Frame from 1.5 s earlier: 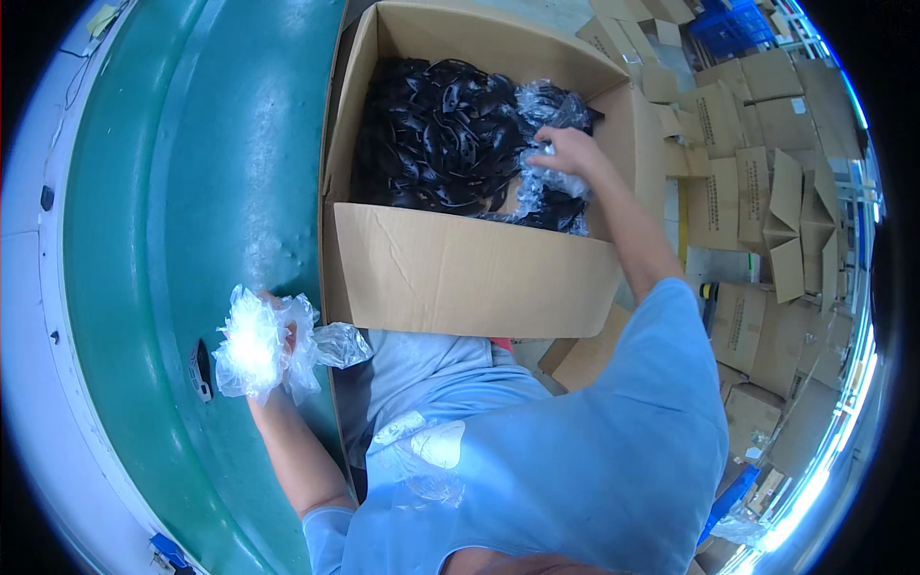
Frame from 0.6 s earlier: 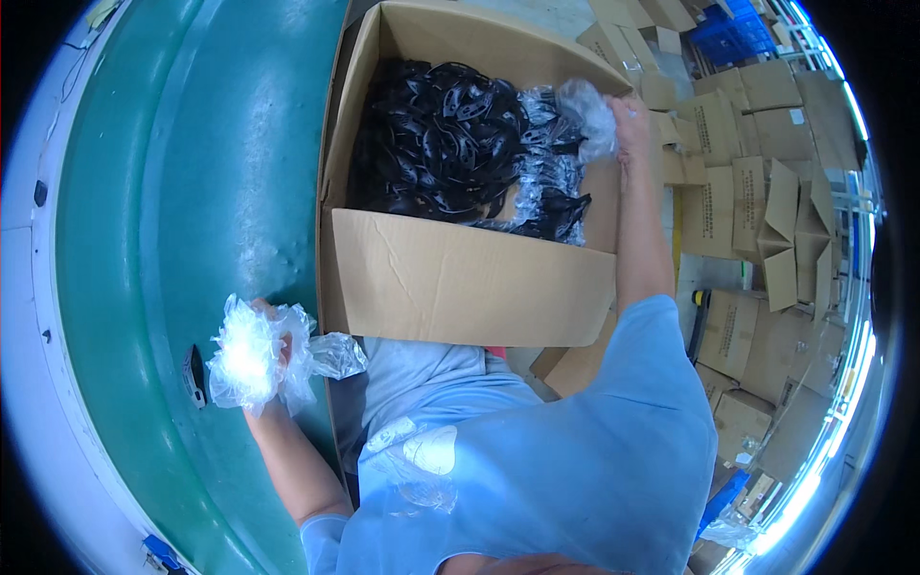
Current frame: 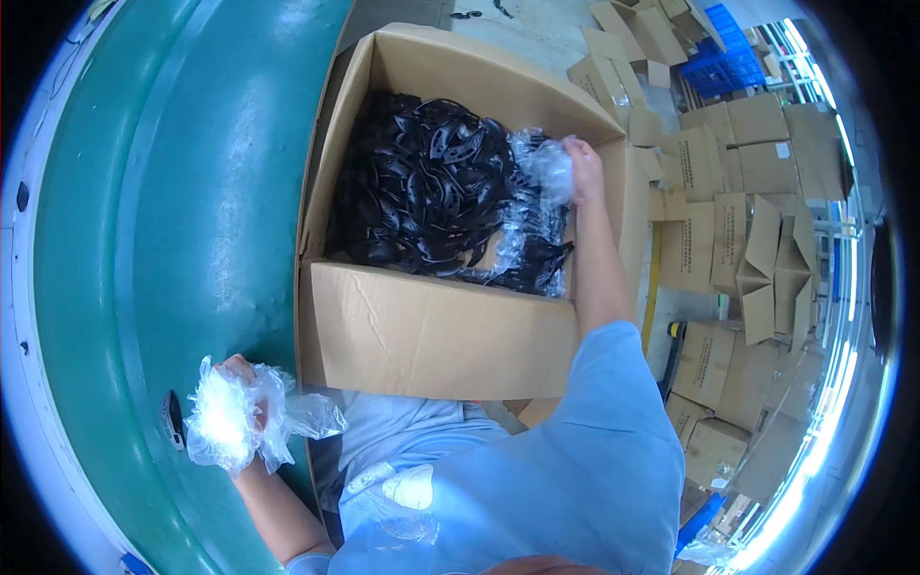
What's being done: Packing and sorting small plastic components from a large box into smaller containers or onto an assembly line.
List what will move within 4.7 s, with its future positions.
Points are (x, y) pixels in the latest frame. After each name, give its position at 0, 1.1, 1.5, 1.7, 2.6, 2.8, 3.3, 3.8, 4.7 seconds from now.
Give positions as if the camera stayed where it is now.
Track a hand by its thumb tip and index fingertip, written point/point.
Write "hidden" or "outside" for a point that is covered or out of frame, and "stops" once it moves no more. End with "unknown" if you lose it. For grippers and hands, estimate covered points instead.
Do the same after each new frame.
large wad of clear plastic wrappers: (244, 415) (239, 408) (239, 412) (239, 416) (236, 417) (237, 415) (249, 393) (254, 377) (252, 385)
small bunch of clear plastic wrappers: (551, 171) (521, 222) (556, 159) (556, 161) (528, 184) (512, 172) (513, 149) (561, 166) (536, 198)
left hand: (251, 395)/(242, 387) (249, 391)/(236, 374) (244, 409)/(226, 356) (243, 416)/(229, 363) (247, 413)/(228, 389) (247, 412)/(228, 384) (272, 378)/(249, 346) (279, 365)/(260, 339) (275, 364)/(256, 338)
right hand: (567, 141)/(563, 143) (511, 186)/(521, 187) (575, 126)/(579, 137) (551, 132)/(557, 137) (511, 154)/(510, 142) (503, 124)/(505, 134) (517, 121)/(519, 119) (589, 126)/(574, 127) (531, 163)/(537, 166)

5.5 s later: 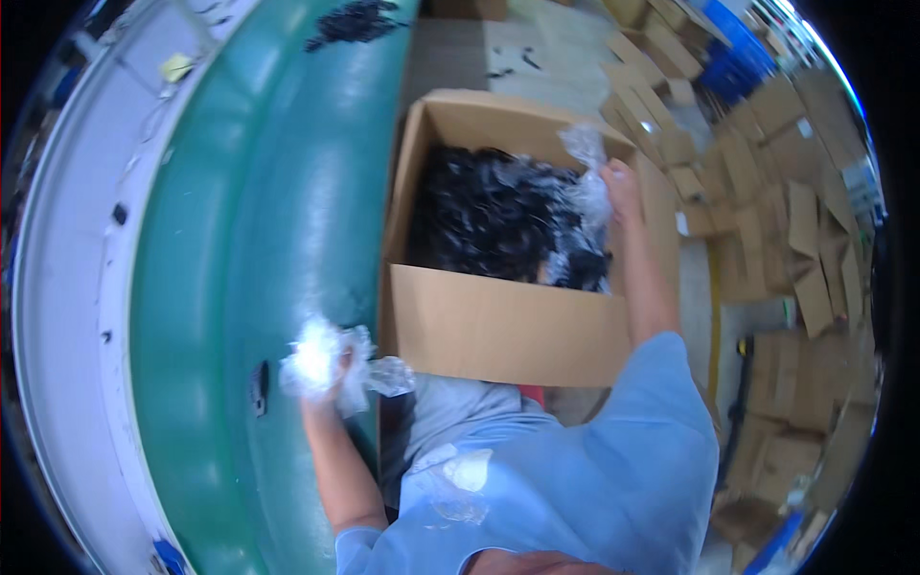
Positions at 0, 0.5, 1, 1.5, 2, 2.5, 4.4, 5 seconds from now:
large wad of clear plastic wrappers: (329, 365) (315, 384) (316, 378) (324, 376) (322, 384) (324, 378) stops
small bunch of clear plastic wrappers: (589, 187) (580, 237) (587, 223) (607, 198) (572, 207) stops
left hand: (351, 345)/(342, 329) (323, 379)/(305, 341) (323, 375)/(309, 335) (336, 357)/(325, 339) (342, 364)/(328, 360) (337, 370)/(323, 356) (353, 366)/(342, 347) (338, 366)/(337, 360)
right hand: (602, 173)/(601, 169) (568, 202)/(583, 202) (571, 193)/(580, 203) (597, 172)/(596, 175) (565, 181)/(570, 171) (564, 175)/(573, 183) (561, 175)/(559, 166) (543, 178)/(558, 177)

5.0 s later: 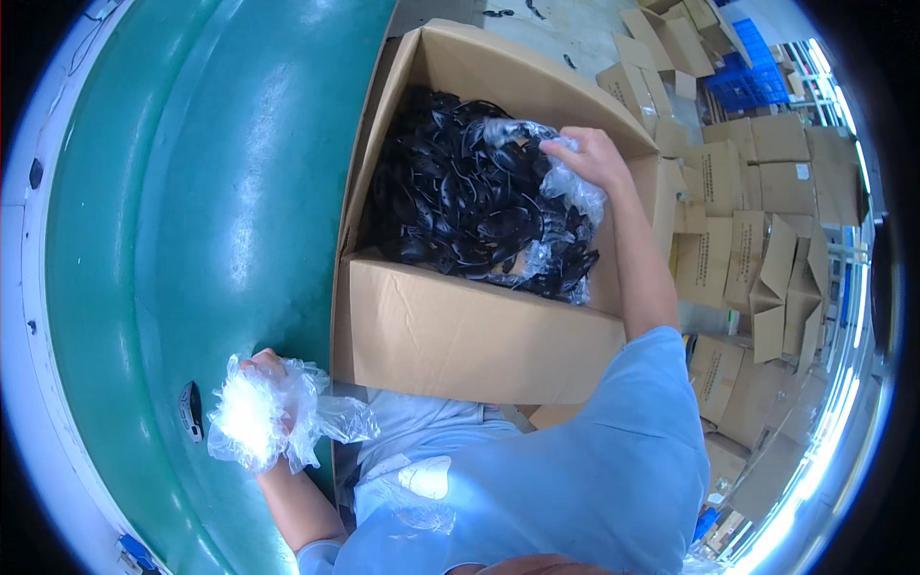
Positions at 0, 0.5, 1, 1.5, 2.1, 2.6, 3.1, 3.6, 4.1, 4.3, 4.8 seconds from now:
large wad of clear plastic wrappers: (269, 414) (269, 404) (269, 402) (268, 399) (257, 407) (262, 405) (265, 397) (260, 400) (261, 400) (258, 402) (264, 389)
small bunch of clear plastic wrappers: (572, 183) (592, 174) (549, 204) (607, 140) (585, 221) (584, 209) (636, 168) (571, 240) (571, 231) stops
left hand: (278, 402)/(275, 386) (289, 376)/(276, 365) (280, 386)/(268, 363) (297, 390)/(266, 352) (248, 407)/(240, 348) (268, 394)/(254, 366) (274, 394)/(262, 342) (258, 399)/(251, 344) (279, 369)/(265, 366) (271, 383)/(257, 362) (277, 382)/(252, 328)
right hand: (544, 148)/(558, 149) (603, 142)/(603, 148) (532, 170)/(537, 169) (626, 112)/(622, 115) (579, 195)/(584, 184) (585, 182)/(591, 181) (643, 157)/(641, 159) (563, 210)/(573, 191) (559, 204)/(570, 178) (564, 213)/(576, 197) (574, 206)/(576, 215)

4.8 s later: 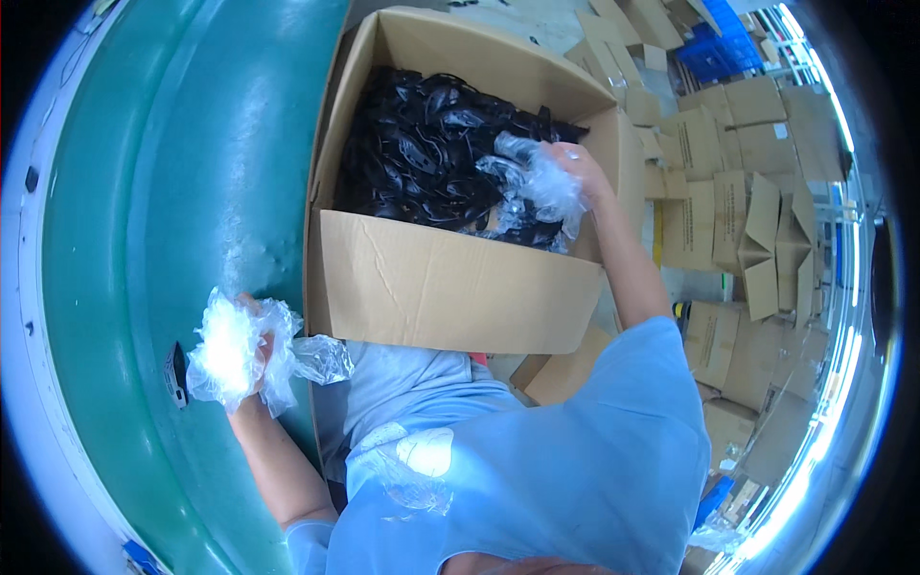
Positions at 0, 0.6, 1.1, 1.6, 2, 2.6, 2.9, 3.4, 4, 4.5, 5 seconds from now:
large wad of clear plastic wrappers: (246, 352) (250, 336) (245, 345) (248, 345) (251, 342) (256, 319) (190, 323) (188, 332) (208, 297) (193, 310) (233, 319)
small bunch of clear plastic wrappers: (545, 184) (574, 147) (561, 214) (539, 214) (568, 187) (363, 260) (245, 361) hidden hidden hidden hidden
left hand: (257, 340)/(235, 297) (270, 332)/(256, 289) (265, 340)/(251, 294) (268, 329)/(246, 293) (268, 337)/(254, 291) (262, 305)/(257, 276) (183, 316)/(195, 277) (171, 304)/(180, 280) (228, 278)/(209, 248) (204, 280)/(200, 264) (240, 289)/(229, 278)
right hand: (538, 159)/(542, 169) (567, 131)/(575, 128) (552, 193)/(548, 178) (518, 185)/(530, 179) (538, 150)/(544, 145) (373, 237)/(379, 226) (184, 312)/(191, 299) (190, 314)/(182, 306) (226, 207)/(184, 195) (203, 210)/(178, 193) outside/(297, 1)

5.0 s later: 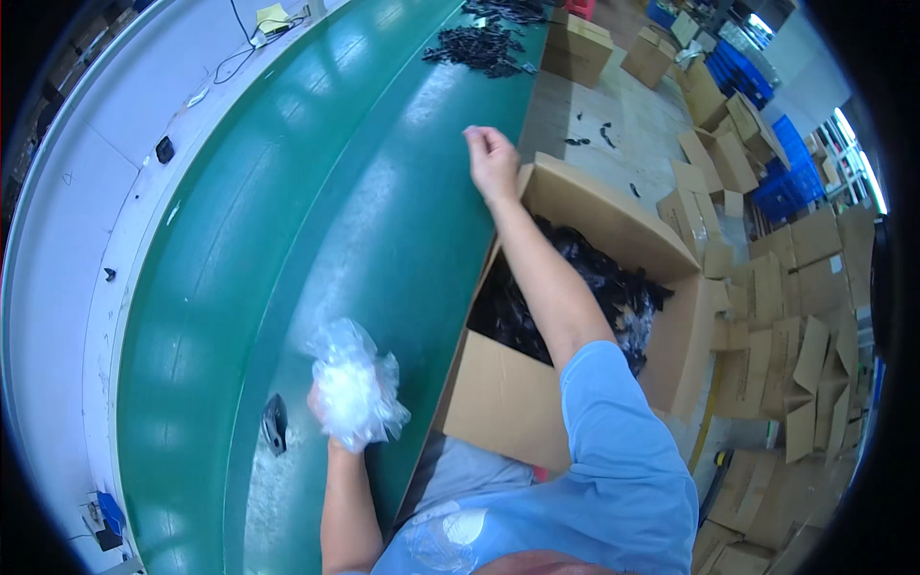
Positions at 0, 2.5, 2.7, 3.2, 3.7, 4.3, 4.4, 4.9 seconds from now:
large wad of clear plastic wrappers: (354, 388) (367, 383) (369, 386) (370, 431) (361, 437) (369, 443) (365, 444) (383, 422)
small black plastic part: hidden hidden hidden (256, 367) (247, 392) (280, 371) (276, 364) (262, 349)
left hand: (372, 367)/(360, 354) (374, 385)/(359, 381) (372, 394)/(357, 391) (374, 420)/(363, 411) (370, 426)/(357, 422) (373, 434)/(361, 426) (368, 432)/(355, 424) (377, 420)/(363, 417)
right hand: (472, 128)/(472, 132) (507, 152)/(502, 140) (412, 201)/(419, 184) (264, 361)/(259, 353) (260, 386)/(255, 377) (258, 376)/(259, 368) (257, 369)/(258, 361) (260, 349)/(242, 331)

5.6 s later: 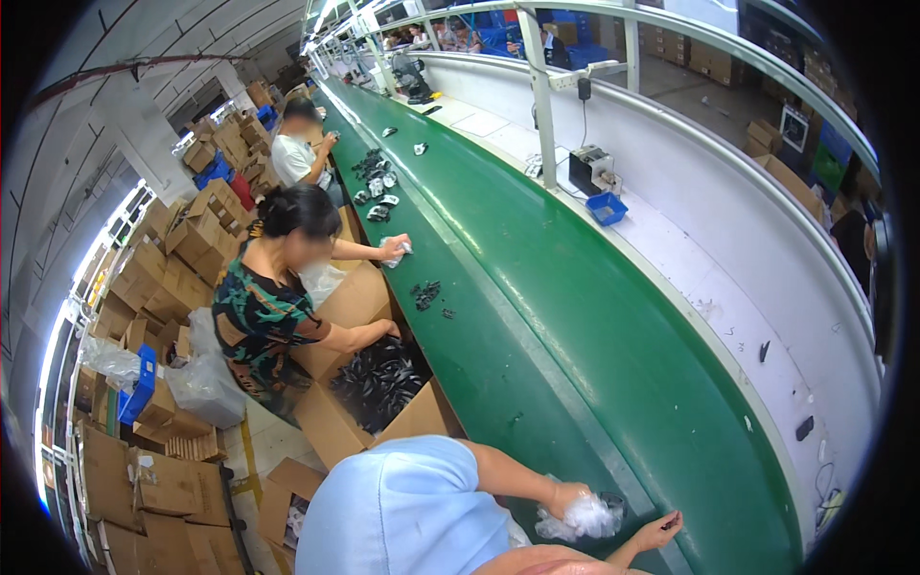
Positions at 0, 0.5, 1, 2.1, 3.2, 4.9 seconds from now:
large wad of clear plastic wrappers: (586, 516) (473, 463) (431, 465) outside (292, 370) hidden
small black plastic part: (670, 523) (650, 515) (619, 533) hidden hidden hidden
left hand: (576, 528)/(599, 521) (480, 472)/(471, 450) (441, 466)/(430, 449) outside (298, 375)/(300, 363) (321, 277)/(322, 286)
right hand: (674, 511)/(678, 511) (644, 512)/(654, 505) (612, 531)/(622, 524) (440, 391)/(438, 384) (453, 501)/(456, 494) outside

